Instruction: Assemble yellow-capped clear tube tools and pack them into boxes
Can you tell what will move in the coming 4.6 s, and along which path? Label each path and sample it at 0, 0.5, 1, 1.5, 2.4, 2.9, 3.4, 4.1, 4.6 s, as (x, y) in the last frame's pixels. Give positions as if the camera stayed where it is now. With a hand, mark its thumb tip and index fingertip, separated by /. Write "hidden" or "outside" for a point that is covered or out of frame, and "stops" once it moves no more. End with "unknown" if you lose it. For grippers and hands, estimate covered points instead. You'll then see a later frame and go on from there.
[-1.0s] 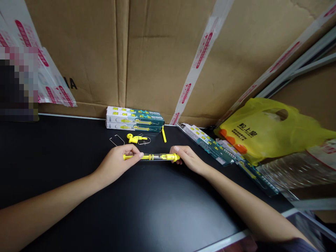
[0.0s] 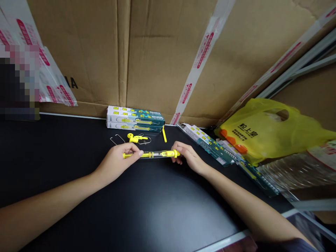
clear tube tool with yellow caps: (151, 155) (151, 154) (151, 154) (151, 154) (150, 154) (152, 154) (152, 155) (148, 157) (151, 145)
left hand: (143, 152)/(139, 158) (142, 151)/(139, 157) (142, 151)/(139, 157) (142, 151)/(139, 157) (142, 151)/(140, 156) (133, 142)/(146, 146) (134, 147)/(147, 156) (133, 137)/(133, 154) (127, 136)/(138, 137)
right hand: (175, 147)/(175, 156) (175, 145)/(175, 156) (175, 145)/(176, 157) (175, 147)/(176, 155) (175, 146)/(175, 156) (176, 143)/(176, 153) (176, 143)/(176, 154) (170, 157)/(170, 160) (172, 148)/(171, 149)

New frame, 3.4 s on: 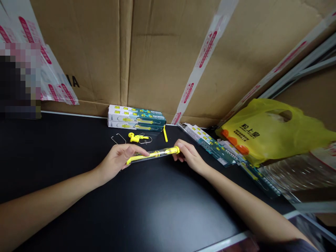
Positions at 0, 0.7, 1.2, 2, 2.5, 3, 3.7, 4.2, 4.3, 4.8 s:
clear tube tool with yellow caps: (153, 155) (149, 156) (152, 144) (154, 145) (150, 143) (151, 142) (151, 144) (153, 148) (153, 147) (151, 143)
left hand: (135, 146)/(148, 156) (134, 136)/(134, 153) (128, 135)/(140, 136) (130, 134)/(140, 137) (125, 135)/(134, 135) (122, 134)/(132, 135) (122, 134)/(133, 136) (125, 135)/(136, 138) (125, 135)/(136, 138) (123, 135)/(133, 135)
right hand: (177, 143)/(177, 154) (171, 157)/(171, 159) (173, 147)/(172, 149) (177, 144)/(177, 146) (177, 146)/(179, 145) (180, 151)/(182, 148) (178, 150)/(181, 150) (177, 145)/(165, 146) (176, 145)/(164, 148) (177, 148)/(180, 145)

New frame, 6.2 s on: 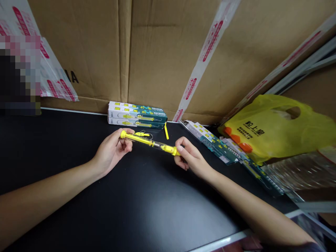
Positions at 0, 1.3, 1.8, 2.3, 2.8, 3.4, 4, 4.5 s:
left hand: (123, 131)/(133, 133) (122, 131)/(133, 133) (120, 130)/(132, 132) (125, 131)/(134, 133) (129, 133)/(138, 136) (125, 132)/(134, 133) stops
right hand: (177, 146)/(179, 150) (178, 149)/(180, 144) (178, 145)/(181, 147) (182, 143)/(181, 156) (180, 140)/(186, 161) (180, 143)/(180, 144) (179, 147)/(180, 144) (180, 146)/(178, 146)

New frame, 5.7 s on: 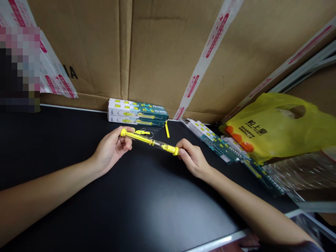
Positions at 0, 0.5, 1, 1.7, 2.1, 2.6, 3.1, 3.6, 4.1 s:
right hand: (178, 150)/(178, 154) (177, 151)/(178, 154) (175, 150)/(176, 154) (172, 156)/(174, 153) (176, 148)/(176, 151) (182, 140)/(181, 156) (182, 140)/(185, 159) (179, 147)/(180, 144) (178, 147)/(177, 152)

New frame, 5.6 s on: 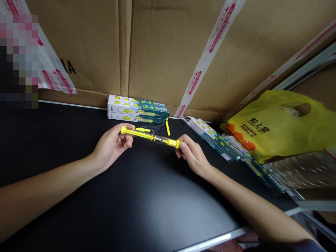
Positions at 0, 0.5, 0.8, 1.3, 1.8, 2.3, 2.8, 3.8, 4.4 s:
clear tube tool with yellow caps: (151, 137) (147, 140) (143, 133) (148, 137) (151, 137) (151, 139) (151, 140) (152, 141) (152, 138)
left hand: (124, 127)/(133, 128) (122, 122)/(133, 130) (127, 127)/(131, 130) (128, 136)/(133, 136) (126, 126)/(136, 131) (134, 130)/(137, 134) (136, 131)/(138, 135) (133, 128)/(135, 133) (134, 130)/(133, 135)
right hand: (180, 143)/(179, 150) (176, 145)/(175, 150) (175, 146)/(175, 147) (177, 142)/(173, 130) (179, 139)/(179, 139) (180, 143)/(183, 142) (182, 141)/(183, 146) (178, 155)/(186, 150) (183, 142)/(186, 143)

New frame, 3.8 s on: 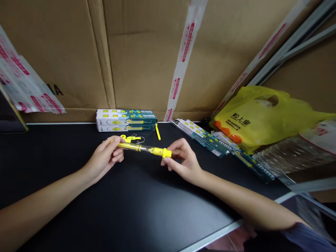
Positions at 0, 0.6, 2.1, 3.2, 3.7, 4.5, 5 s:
clear tube tool with yellow caps: (140, 148) (140, 146) (138, 148) (138, 160) (134, 145) stops
left hand: (122, 139)/(124, 143) (122, 141)/(121, 145) (122, 142)/(121, 147) (146, 164)/(151, 143) (145, 147)/(142, 133) stops
right hand: (164, 159)/(172, 153) (169, 145)/(173, 147) (164, 149)/(170, 148) (153, 154)/(159, 152) (139, 136)/(147, 135) (144, 143)/(148, 136) (145, 145)/(145, 136)

